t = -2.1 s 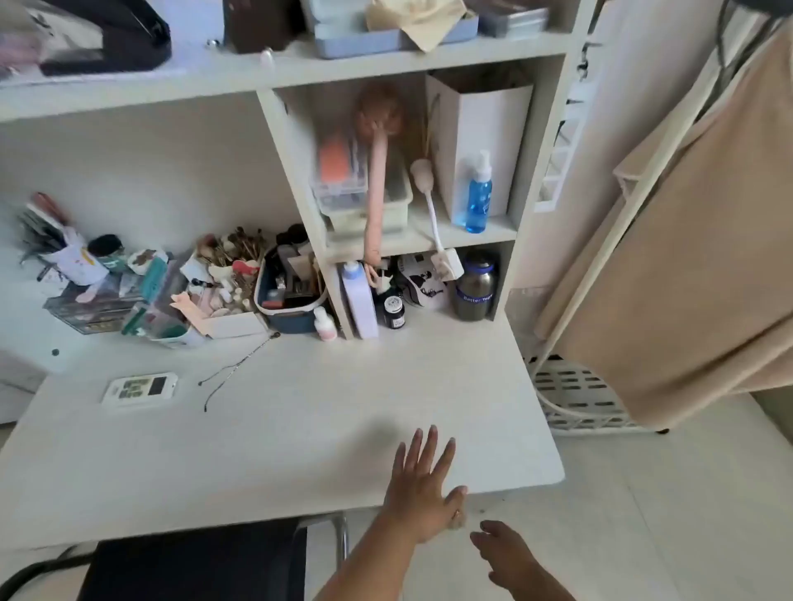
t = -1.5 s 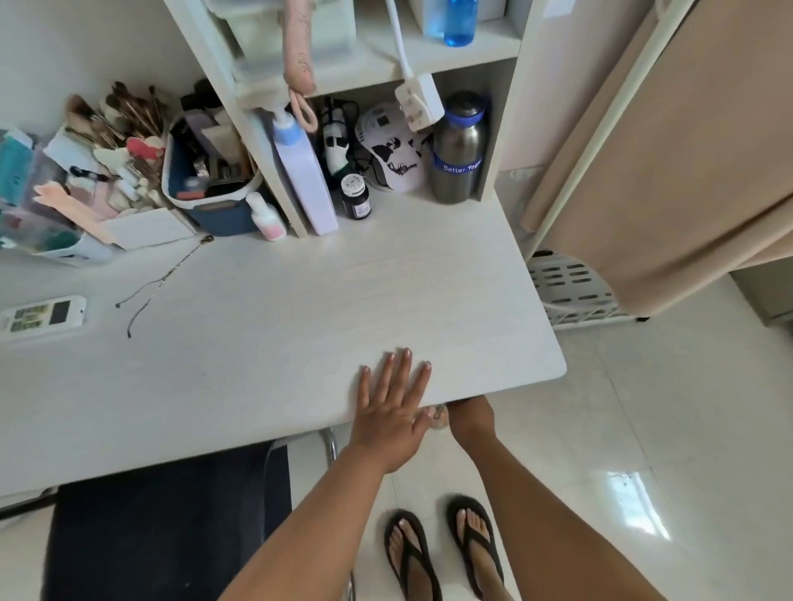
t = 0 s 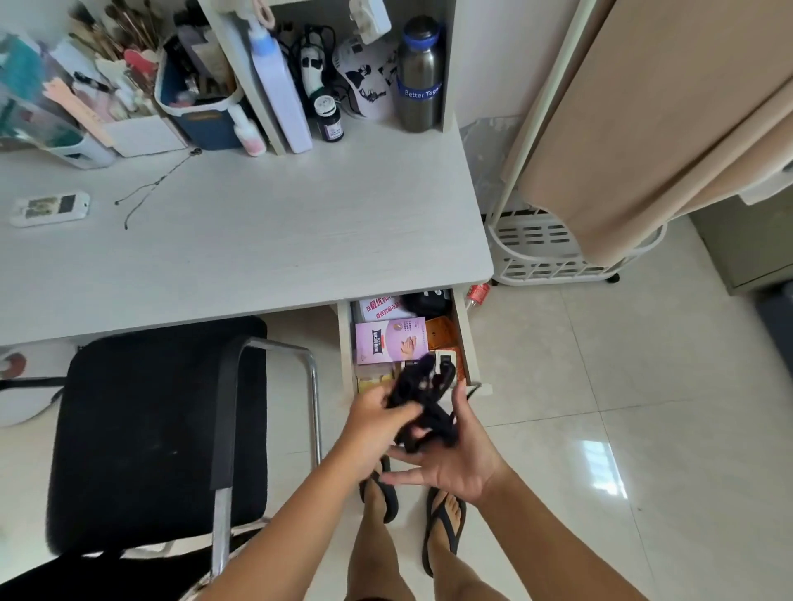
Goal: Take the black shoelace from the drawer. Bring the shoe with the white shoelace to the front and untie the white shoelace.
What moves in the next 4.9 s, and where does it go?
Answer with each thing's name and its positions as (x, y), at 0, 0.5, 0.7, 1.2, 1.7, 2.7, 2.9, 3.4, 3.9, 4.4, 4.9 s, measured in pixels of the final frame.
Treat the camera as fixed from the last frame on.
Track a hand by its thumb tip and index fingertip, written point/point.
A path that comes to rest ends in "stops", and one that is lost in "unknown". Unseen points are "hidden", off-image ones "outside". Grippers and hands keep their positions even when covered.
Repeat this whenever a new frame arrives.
white desk drawer: (406, 344) (404, 349) (403, 331) (386, 305) (371, 356) (334, 482) (334, 482) hidden hidden hidden hidden
bundle of black shoelace: (425, 403) (482, 418) (481, 429) (433, 369) (408, 333) outside outside outside outside outside outside
left hand: (421, 410)/(424, 399) (375, 390)/(381, 385) (371, 357)/(380, 350) (341, 266)/(365, 273) (290, 307)/(299, 312) outside outside outside outside outside outside
right hand: (443, 384)/(395, 413) (473, 419)/(465, 405) (471, 420)/(459, 413) (426, 358)/(411, 346) (408, 327)/(392, 321) outside outside outside outside outside outside

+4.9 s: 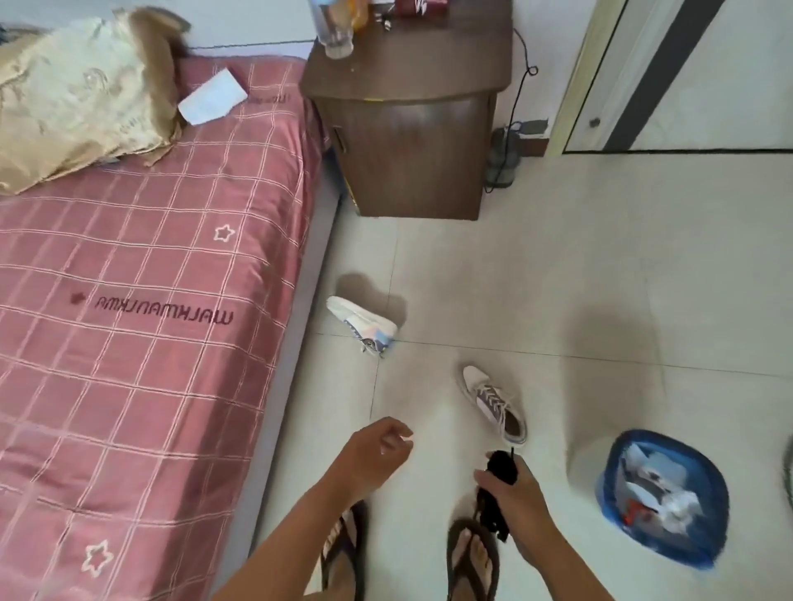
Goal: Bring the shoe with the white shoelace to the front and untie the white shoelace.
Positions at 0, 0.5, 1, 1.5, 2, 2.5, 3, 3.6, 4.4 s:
bundle of black shoelace: (497, 489) (438, 405) (440, 407) (440, 407) (465, 390) (510, 417) stops
white and purple sneaker: (363, 323) (363, 323) (369, 334) (378, 370) (378, 370) (378, 370) (406, 396) (415, 406) (415, 406)
white and purple sneaker: (493, 403) (493, 403) (500, 403) (472, 376) (486, 411) (451, 396) (441, 391) (441, 399) (441, 399)
white shoelace: (369, 344) (369, 344) (369, 344) (369, 344) (369, 344) (369, 344) (369, 344) (413, 409) (418, 405)
left hand: (409, 445)/(413, 440) (375, 356)/(375, 359) (383, 356)/(377, 357) (418, 421)/(433, 395) (457, 389)/(462, 386) (409, 391)/(411, 358) (399, 419)/(393, 404) (408, 418)/(406, 415) (417, 409)/(415, 407)
right hand: (478, 476)/(486, 463) (446, 405)/(446, 388) (522, 465)/(496, 417) (477, 410)/(473, 391) (474, 458)/(470, 430) (445, 426)/(439, 408) (442, 425)/(439, 418) (423, 421)/(421, 415) (425, 398)/(426, 404)

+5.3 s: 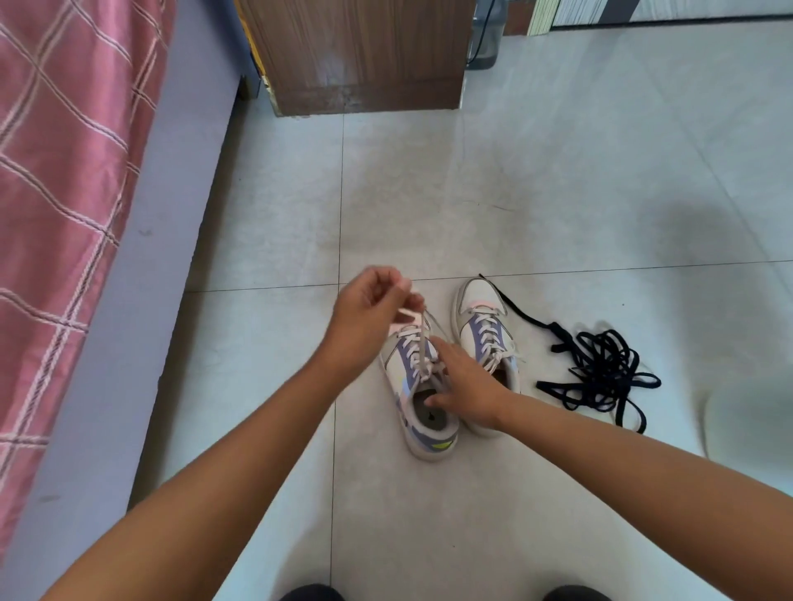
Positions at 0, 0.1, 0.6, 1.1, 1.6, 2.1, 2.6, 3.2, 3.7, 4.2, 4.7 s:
white shoelace: (420, 343) (416, 335) (422, 363) (420, 358) (412, 360) (415, 361) (416, 354) (420, 357) (426, 347) (416, 352) (415, 366)
left hand: (401, 277)/(405, 280) (387, 245)/(390, 246) (428, 375)/(424, 359) (404, 360)/(407, 365) (382, 312)/(401, 321) (420, 366)/(416, 373) (408, 350)/(409, 350) (374, 309)/(368, 306) (423, 365)/(423, 365) (410, 391)/(405, 367) (403, 392)/(404, 392)
right hand: (422, 401)/(427, 338) (426, 394)/(427, 346) (431, 373)/(433, 369) (461, 338)/(460, 342) (423, 380)/(419, 361) (419, 368)/(418, 368) (420, 364)/(416, 364) (427, 342)/(431, 357) (439, 326)/(441, 319) (435, 383)/(431, 365) (434, 390)/(425, 385)

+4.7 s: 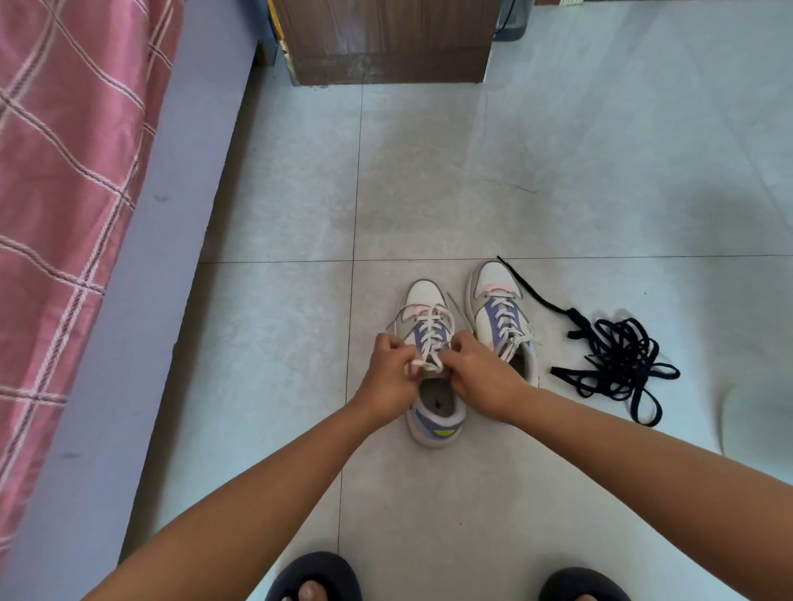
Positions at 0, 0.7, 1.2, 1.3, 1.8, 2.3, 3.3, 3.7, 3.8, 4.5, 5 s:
white and purple sneaker: (430, 363) (430, 363) (433, 365) (434, 361) (416, 380) (418, 380) (425, 368) (425, 390) stops
white shoelace: (430, 346) (437, 348) (437, 345) (437, 345) (421, 362) (422, 364) (427, 355) (426, 376) (427, 377) (422, 372) (410, 375)
left hand: (416, 371)/(417, 371) (405, 355)/(390, 342) (412, 364)/(406, 343) (401, 368)/(392, 344) (411, 380)/(396, 379) (387, 367)/(379, 362) (391, 394)/(380, 366) (429, 397)/(411, 387) (425, 388)/(413, 390) (400, 358)/(404, 365) (332, 356)/(336, 351)
right hand: (448, 371)/(439, 365) (476, 348)/(487, 323) (458, 369)/(471, 351) (463, 374)/(476, 360) (423, 393)/(428, 366) (430, 395)/(447, 394) (458, 384)/(487, 399) (441, 396)/(453, 393) (437, 397)/(443, 387) (444, 393)/(456, 394) (447, 395)/(459, 399)

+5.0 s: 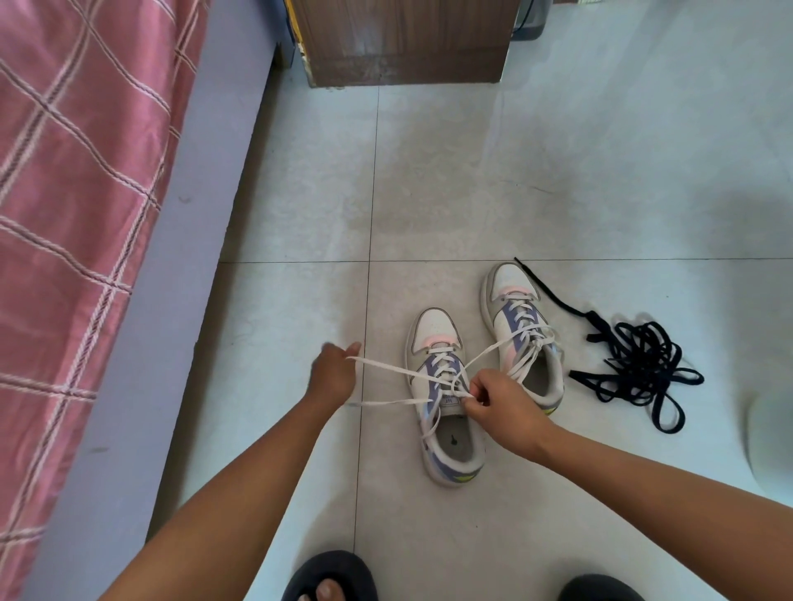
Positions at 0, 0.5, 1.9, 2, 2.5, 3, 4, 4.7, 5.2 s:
white and purple sneaker: (444, 394) (451, 395) (416, 384) (417, 385) (431, 384) (434, 389) (404, 383) (418, 379) (452, 397)
white shoelace: (428, 375) (446, 371) (419, 361) (418, 362) (431, 364) (436, 366) (394, 388) (407, 364) (412, 367)
left hand: (349, 355)/(353, 350) (397, 390)/(382, 364) (406, 392)/(389, 392) (413, 382)/(392, 374) (400, 385)/(398, 367) (422, 392)/(427, 383) (322, 361)/(310, 367) (383, 393)/(381, 376) (322, 331)/(329, 331)
right hand: (464, 396)/(477, 401) (460, 387)/(476, 399) (467, 338)/(484, 351) (426, 385)/(443, 371) (464, 372)/(461, 357) (455, 412)/(451, 402) (495, 334)/(506, 321) (451, 394)/(458, 371) (488, 417)/(499, 396)

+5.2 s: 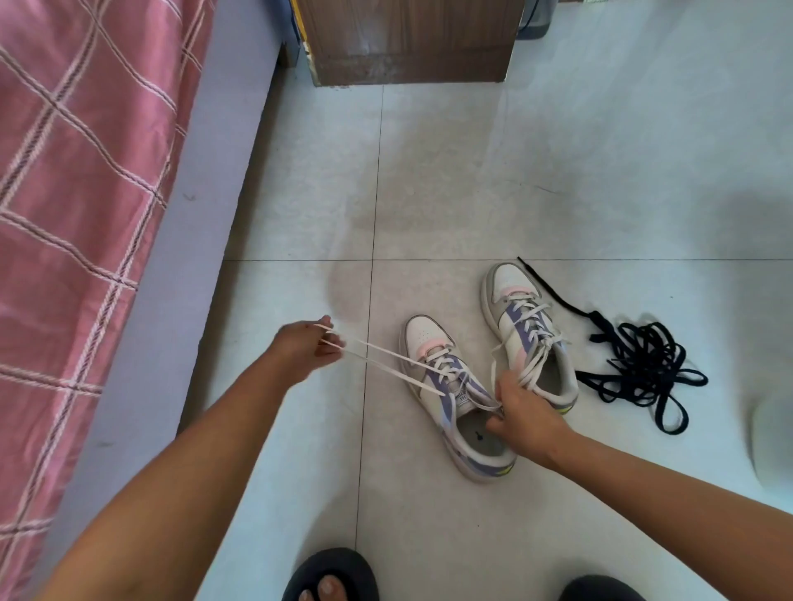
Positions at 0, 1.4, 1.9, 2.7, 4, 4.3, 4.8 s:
white and purple sneaker: (455, 397) (443, 399) (437, 400) (436, 405) (436, 386) (436, 385) (426, 381)
white shoelace: (415, 367) (449, 383) (418, 372) (403, 350) (439, 360) (439, 361) (428, 349)
left hand: (325, 330)/(332, 330) (437, 360)/(446, 343) (383, 338)/(384, 311) (364, 246)/(365, 250) (400, 397)/(426, 349) (413, 382)/(423, 365) (404, 311)/(425, 320)
right hand: (491, 417)/(501, 396) (474, 415)/(473, 390) (471, 422)/(463, 386) (467, 429)/(463, 394) (461, 382)/(452, 365) (464, 384)/(459, 384) (459, 328)/(456, 354)

